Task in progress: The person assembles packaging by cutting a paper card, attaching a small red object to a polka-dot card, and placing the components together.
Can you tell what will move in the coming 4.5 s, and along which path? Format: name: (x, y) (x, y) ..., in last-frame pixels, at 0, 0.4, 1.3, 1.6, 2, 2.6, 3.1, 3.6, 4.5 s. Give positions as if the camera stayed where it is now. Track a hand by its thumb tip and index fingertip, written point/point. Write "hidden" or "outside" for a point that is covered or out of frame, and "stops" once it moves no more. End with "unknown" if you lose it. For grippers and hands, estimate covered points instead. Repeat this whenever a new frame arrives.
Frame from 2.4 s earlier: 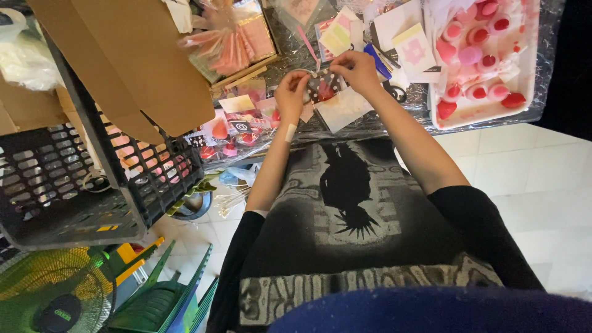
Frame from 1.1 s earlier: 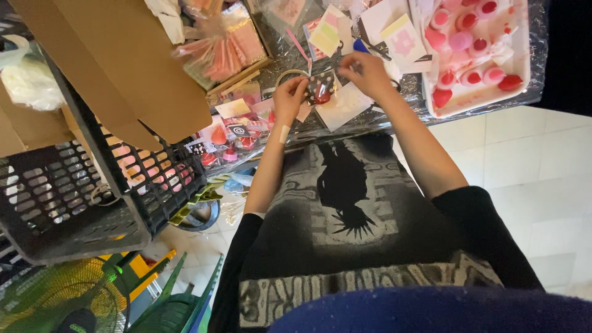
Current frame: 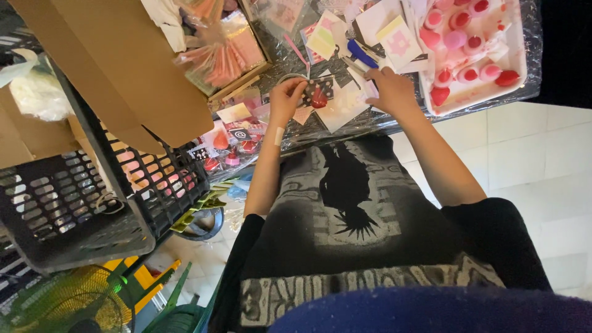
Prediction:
small pink and black folded card: (369, 90) (378, 69) (326, 73) (325, 72) (323, 75) (322, 76) (326, 65) hidden hidden
right hand: (366, 104)/(368, 79) (367, 78)/(364, 67) (325, 73)/(327, 71) (325, 73)/(326, 70) (326, 76)/(325, 70) (328, 74)/(326, 69) (330, 72)/(328, 65) (325, 88)/(331, 80) (331, 79)/(329, 75)

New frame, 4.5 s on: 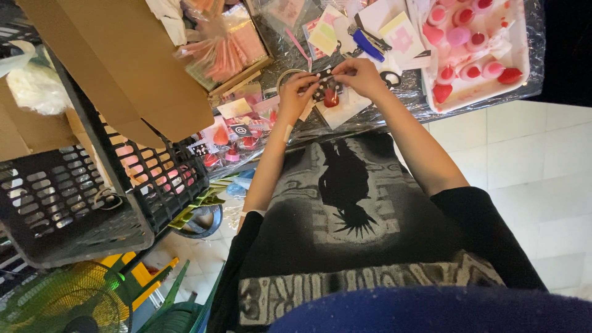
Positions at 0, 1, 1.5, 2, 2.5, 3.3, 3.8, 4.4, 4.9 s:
black polka-dot card: (327, 81) (326, 82) (326, 83) (324, 84) (315, 82) (324, 86) (326, 89) (326, 92) (322, 87)
small red object in clear bag: (330, 98) (329, 96) (327, 97) (327, 96) (316, 95) (325, 98) (328, 100) (328, 103) (321, 101)
small pink and black folded card: hidden hidden hidden hidden (356, 66) (325, 74) (326, 74) (326, 77) (332, 73)
blue stapler: (368, 45) (368, 45) (368, 45) (368, 45) (368, 45) (368, 45) (368, 45) (368, 45) (372, 25)
left hand: (317, 85)/(317, 76) (317, 83)/(315, 78) (313, 81)/(312, 76) (310, 81)/(311, 78) (300, 77)/(300, 74) (310, 80)/(311, 77) (312, 81)/(313, 78) (313, 84)/(314, 80) (308, 84)/(305, 80)
right hand: (338, 77)/(336, 73) (334, 74)/(333, 71) (330, 74)/(337, 69) (333, 71)/(336, 67) (357, 71)/(356, 64) (322, 78)/(322, 72) (323, 79)/(323, 73) (321, 83)/(321, 76) (345, 66)/(344, 60)

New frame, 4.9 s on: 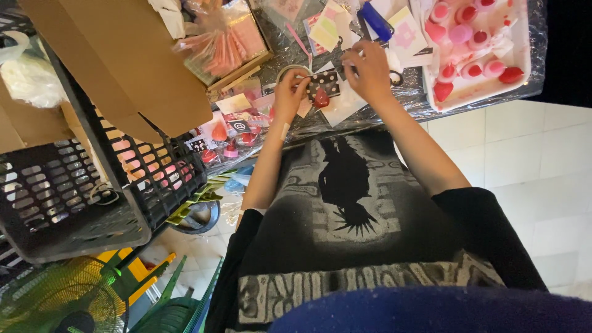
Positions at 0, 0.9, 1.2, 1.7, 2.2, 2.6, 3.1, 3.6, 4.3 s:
black polka-dot card: (323, 84) (303, 64) (303, 64) (303, 64) (303, 64) (303, 64) (312, 73) (321, 77) (329, 73)
small red object in clear bag: (321, 98) (315, 94) (315, 94) (315, 94) (315, 94) (315, 94) (336, 95) (329, 87) hidden
small pink and black folded card: (333, 69) (345, 61) (345, 61) (345, 61) (345, 61) (345, 61) hidden hidden hidden
blue stapler: (376, 21) (378, 39) stops
left hand: (309, 80)/(306, 76) (315, 122)/(313, 118) (312, 114)/(310, 112) (307, 112)/(302, 114) (309, 120)/(311, 113) (311, 120)/(312, 112) (313, 94)/(314, 92) (308, 90)/(305, 87) (312, 97)/(312, 89)
right hand: (346, 63)/(345, 57) (341, 116)/(334, 113) (329, 109)/(330, 107) (328, 106)/(330, 108) (328, 112)/(336, 106) (333, 113)/(334, 110) (334, 71)/(335, 70) (317, 68)/(319, 63) (342, 75)/(340, 71)

